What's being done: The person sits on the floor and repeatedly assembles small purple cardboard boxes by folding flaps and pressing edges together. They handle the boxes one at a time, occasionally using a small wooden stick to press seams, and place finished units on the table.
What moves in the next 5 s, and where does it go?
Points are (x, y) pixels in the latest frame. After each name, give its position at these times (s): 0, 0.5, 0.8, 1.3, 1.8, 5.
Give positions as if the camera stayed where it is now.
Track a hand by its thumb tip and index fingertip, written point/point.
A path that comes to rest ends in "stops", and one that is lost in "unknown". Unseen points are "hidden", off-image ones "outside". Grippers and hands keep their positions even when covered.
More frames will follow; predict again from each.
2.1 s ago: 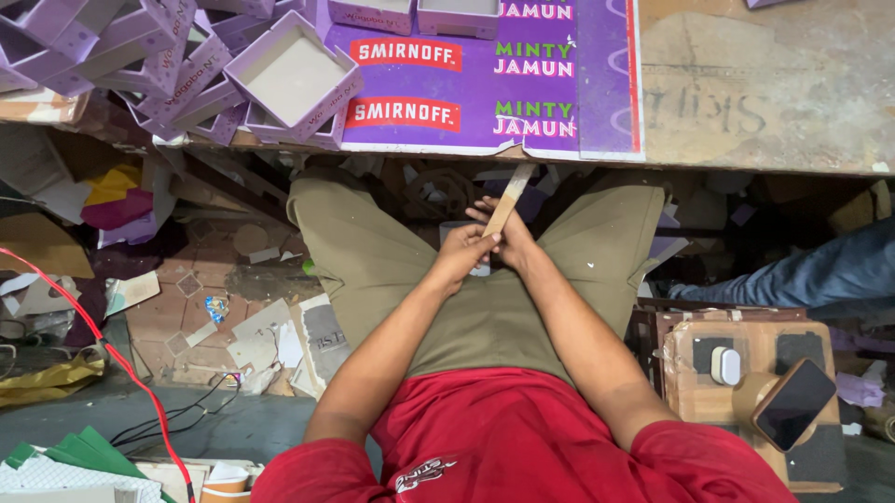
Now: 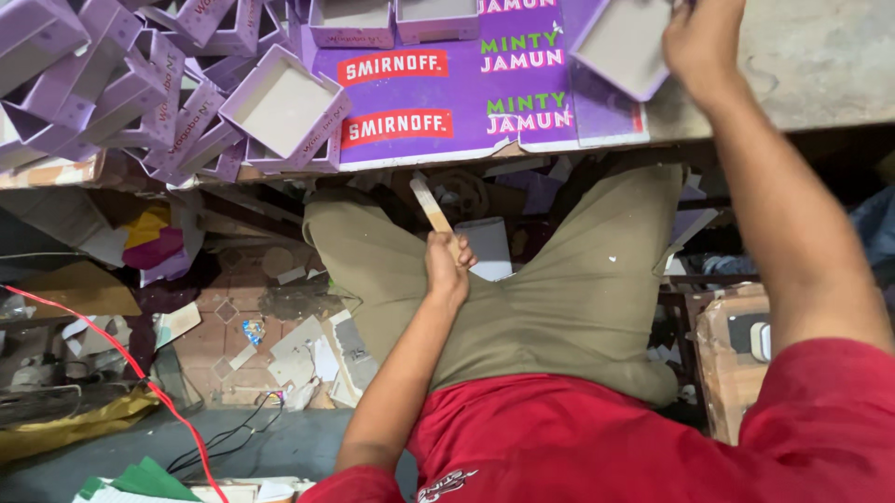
small wooden stick: (432, 210) (471, 244) (469, 241) (472, 239) (466, 237) (461, 99)
purple cardboard box: hidden (512, 69) (505, 101) (511, 78) (603, 29) hidden
left hand: (448, 233)/(450, 231) (471, 268)/(462, 248) (472, 261)/(463, 242) (472, 261)/(464, 239) (468, 258)/(462, 238) (450, 123)/(459, 83)

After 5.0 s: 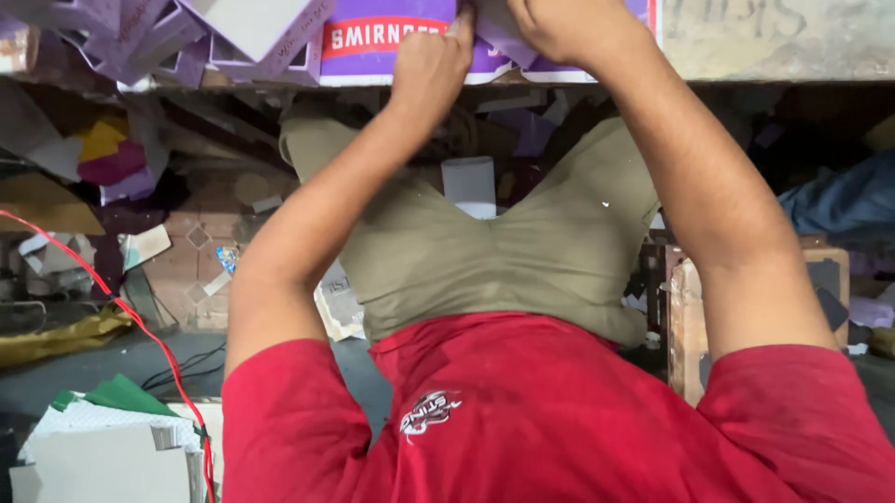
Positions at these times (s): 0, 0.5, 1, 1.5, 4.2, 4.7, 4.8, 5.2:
small wooden stick: (459, 24) (488, 43) (518, 63) (420, 88) hidden outside (462, 16) hidden
purple cardboard box: hidden hidden (493, 21) outside (461, 30) (471, 42) stops
left hand: (445, 52)/(458, 4) (482, 85)/(488, 69) (495, 97)/(518, 51) (419, 114)/(409, 66) unknown

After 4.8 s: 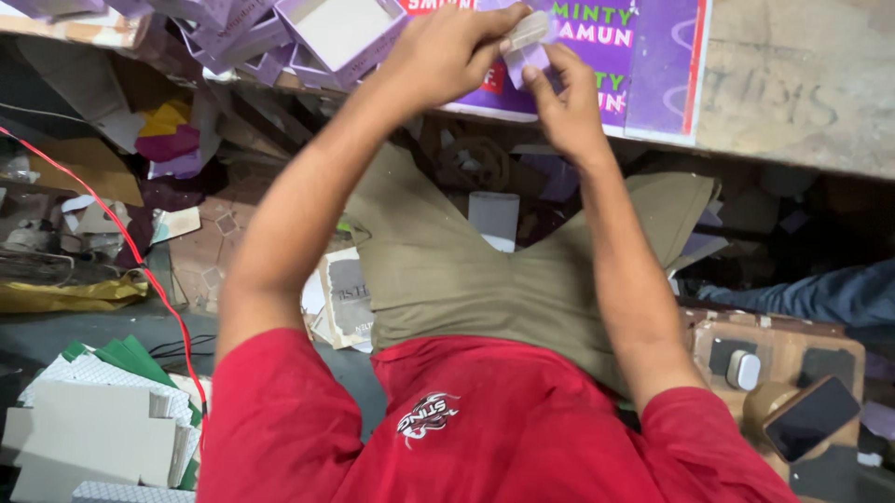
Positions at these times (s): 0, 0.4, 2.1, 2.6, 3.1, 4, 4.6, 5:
small wooden stick: (520, 35) hidden hidden hidden (516, 130) (480, 219) (492, 217) (493, 220)
purple cardboard box: (520, 56) (524, 58) (531, 87) (522, 78) (520, 64) (464, 55) (347, 12) outside
left hand: (494, 38)/(513, 14) (455, 41)/(482, 2) (480, 89)/(500, 63) (460, 71)/(474, 40) (493, 152)/(518, 132) (474, 221)/(477, 218) (486, 222)/(483, 226) (486, 226)/(486, 232)
right hand: (529, 68)/(526, 52) (491, 130)/(528, 48) (521, 120)/(586, 49) (516, 121)/(564, 60) (508, 126)/(573, 49) (462, 104)/(522, 20) unknown

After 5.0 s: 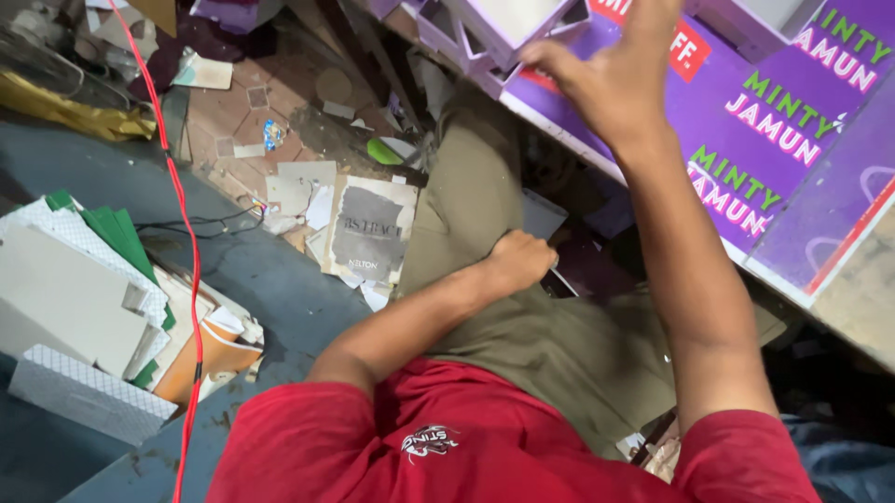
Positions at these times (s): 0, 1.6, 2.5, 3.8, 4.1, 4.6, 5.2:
small wooden stick: (551, 260) (583, 253) (623, 258) (653, 108) (654, 118) (673, 142) (676, 97)
purple cardboard box: hidden outside (767, 100) hidden (721, 105) (765, 116) (705, 136)
left hand: (542, 263)/(538, 266) (578, 274)/(588, 244) (613, 273)/(633, 241) (635, 146)/(669, 112) (634, 146)/(663, 119) (615, 169)/(679, 127) (625, 136)/(694, 90)
right hand: (539, 61)/outside outside (809, 111)/(832, 92) unknown

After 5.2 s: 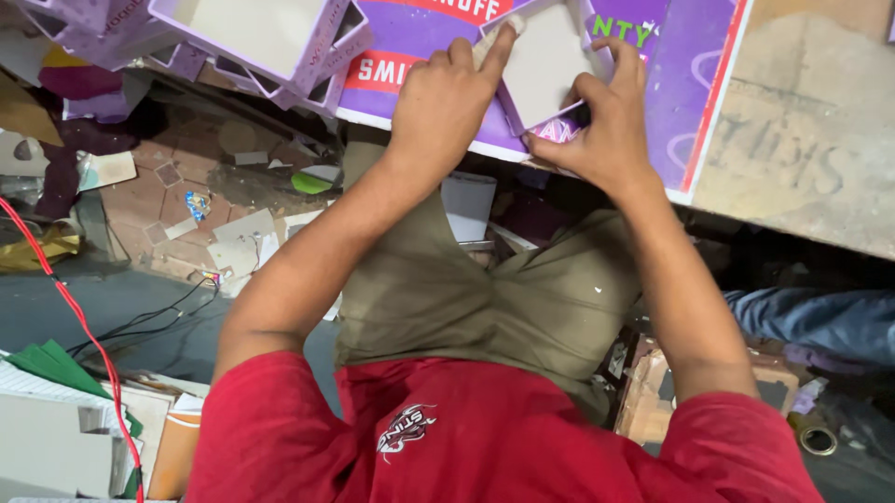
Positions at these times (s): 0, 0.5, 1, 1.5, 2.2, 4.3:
small wooden stick: (496, 39) (514, 94) (508, 100) (536, 92) (508, 16) (455, 65)
purple cardboard box: (545, 66) (536, 71) (538, 72) (505, 70) (510, 87) hidden
left hand: (470, 92)/(507, 27) (478, 116)/(510, 64) (477, 128)/(519, 80) (510, 120)/(526, 71) (486, 38)/outside (447, 87)/(441, 45)
right hand: (540, 143)/(580, 115) (529, 144)/(575, 123) (530, 146)/(578, 120) (543, 124)/(521, 112) (551, 120)/(522, 87) unknown

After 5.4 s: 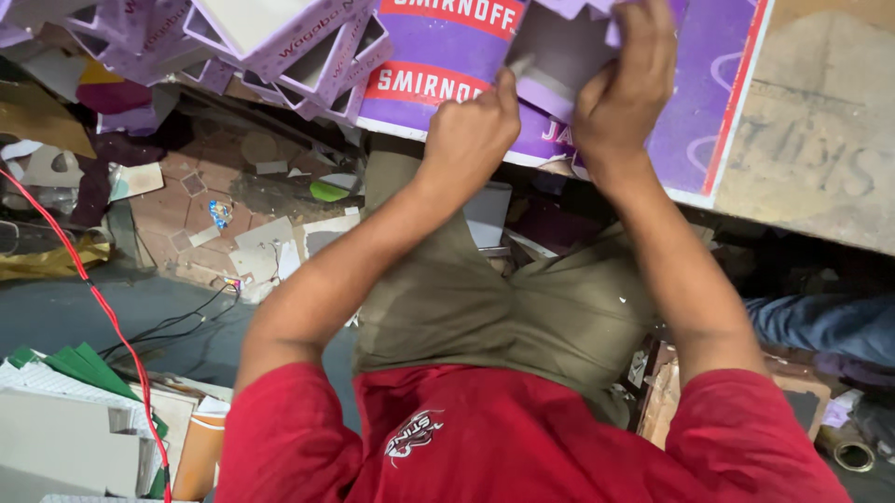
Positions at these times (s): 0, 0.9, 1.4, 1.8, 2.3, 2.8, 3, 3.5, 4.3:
small wooden stick: (516, 70) (534, 121) (545, 152) (509, 46) (528, 56) (569, 124) (577, 121) (490, 46) hidden
purple cardboard box: (566, 56) (521, 69) (592, 63) (576, 67) (581, 71) (571, 67) (568, 69) (570, 67) (573, 94)
left hand: (491, 114)/(496, 73) (516, 141)/(513, 121) (513, 185)/(532, 142) (472, 98)/(493, 40) (496, 113)/(513, 62) (546, 154)/(564, 99) (547, 149)/(570, 96) (475, 75)/(480, 30) (540, 84)/(584, 38)
right hand: (618, 71)/(629, 2) (570, 99)/(559, 25) (623, 82)/(679, 6) (559, 128)/(606, 118) (558, 123)/(607, 100) (568, 124)/(615, 96) (563, 127)/(614, 97) (543, 139)/(575, 97) (617, 133)/(575, 105)

